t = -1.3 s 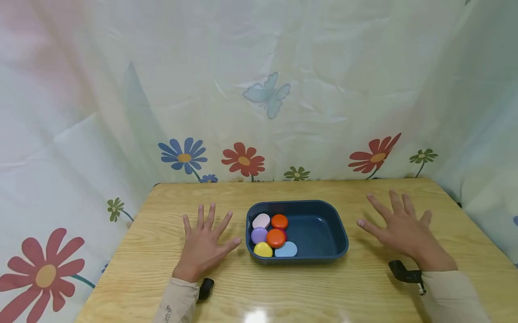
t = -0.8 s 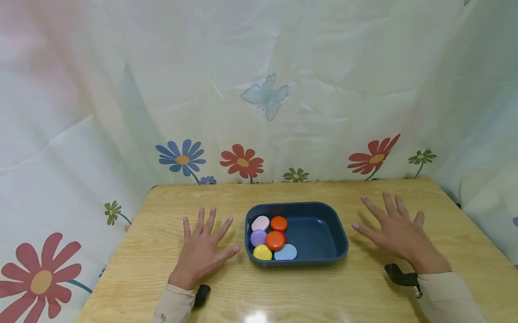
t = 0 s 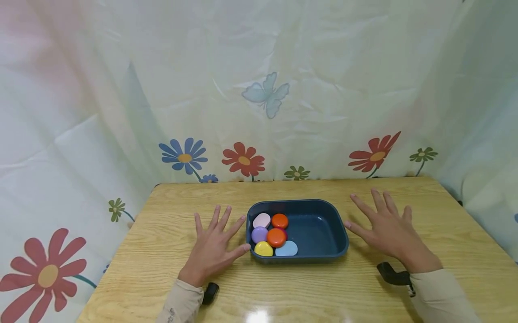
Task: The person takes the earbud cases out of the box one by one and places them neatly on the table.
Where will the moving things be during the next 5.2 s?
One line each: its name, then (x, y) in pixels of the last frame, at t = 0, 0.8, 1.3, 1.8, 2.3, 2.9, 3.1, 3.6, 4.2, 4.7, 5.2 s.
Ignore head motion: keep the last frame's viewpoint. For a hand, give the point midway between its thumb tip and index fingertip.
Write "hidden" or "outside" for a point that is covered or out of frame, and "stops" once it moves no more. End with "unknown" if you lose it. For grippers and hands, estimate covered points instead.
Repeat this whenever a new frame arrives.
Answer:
left hand: (258, 231) (261, 231) (262, 231) (266, 228) stops
right hand: (360, 209) (357, 206) (351, 204) (345, 201) (335, 197) (319, 201) (313, 202) (299, 209) (287, 229) (285, 235) (285, 240)

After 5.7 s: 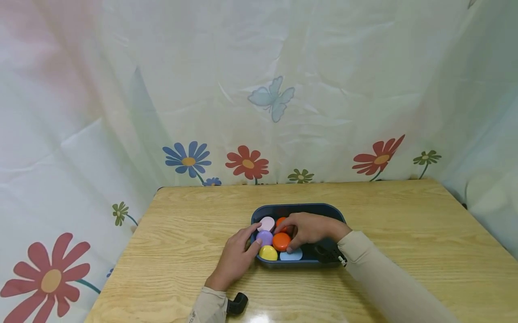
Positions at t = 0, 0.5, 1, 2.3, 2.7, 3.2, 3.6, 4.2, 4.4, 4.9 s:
orange earbud case: (282, 241) (283, 236) (285, 224) (321, 209) (342, 206) (358, 208) (361, 215) (362, 219) stops
right hand: (292, 243) (294, 237) (295, 225) (331, 209) (352, 206) (368, 207) (370, 214) (374, 220) (374, 217) (362, 203)

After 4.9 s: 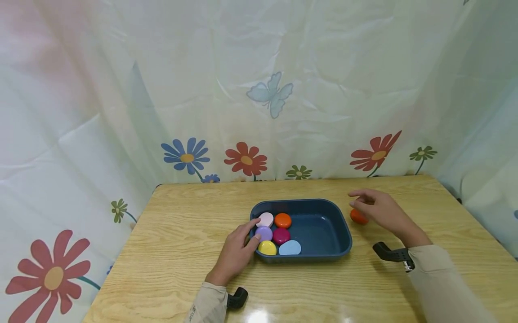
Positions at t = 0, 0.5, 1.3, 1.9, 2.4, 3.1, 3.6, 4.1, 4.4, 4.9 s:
orange earbud case: (282, 221) (282, 221) (282, 221) (282, 221) (282, 221) (288, 222) (291, 222) (293, 219) (297, 216) (311, 210)
right hand: (360, 199) (339, 193) (304, 210) (294, 217) (294, 221) (297, 224) (301, 225) (303, 222) (307, 217) (320, 211)

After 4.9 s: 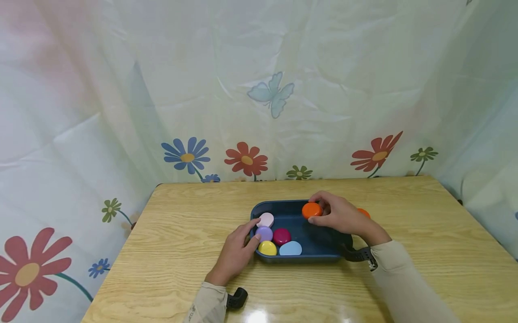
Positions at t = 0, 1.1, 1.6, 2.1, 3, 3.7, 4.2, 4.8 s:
orange earbud case: (312, 211) (340, 203) (359, 205) (372, 205) (384, 212) (382, 215) stops
right hand: (321, 211) (350, 203) (368, 204) (383, 204) (394, 211) (393, 212) (390, 214) (399, 206)

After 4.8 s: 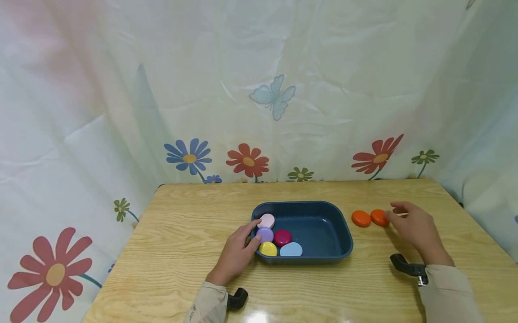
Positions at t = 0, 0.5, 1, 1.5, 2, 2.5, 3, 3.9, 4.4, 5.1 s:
magenta earbud case: (282, 238) (282, 238) (282, 238) (282, 238) (282, 238) (282, 238) (282, 238) (282, 237) (285, 233) (289, 224)
right hand: (399, 208) (377, 201) (353, 196) (331, 193) (307, 207) (296, 223) (295, 232) (293, 236) (295, 231) (296, 223)

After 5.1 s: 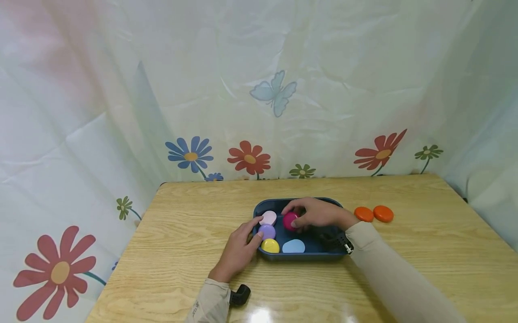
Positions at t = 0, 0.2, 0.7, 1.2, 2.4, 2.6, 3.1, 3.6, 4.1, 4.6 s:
magenta earbud case: (291, 222) (294, 218) (304, 213) (316, 209) (362, 217) (366, 218) (367, 224) (370, 229) stops
right hand: (298, 220) (301, 215) (312, 212) (324, 209) (372, 213) (373, 213) (375, 222) (377, 229) (379, 228) (382, 224)

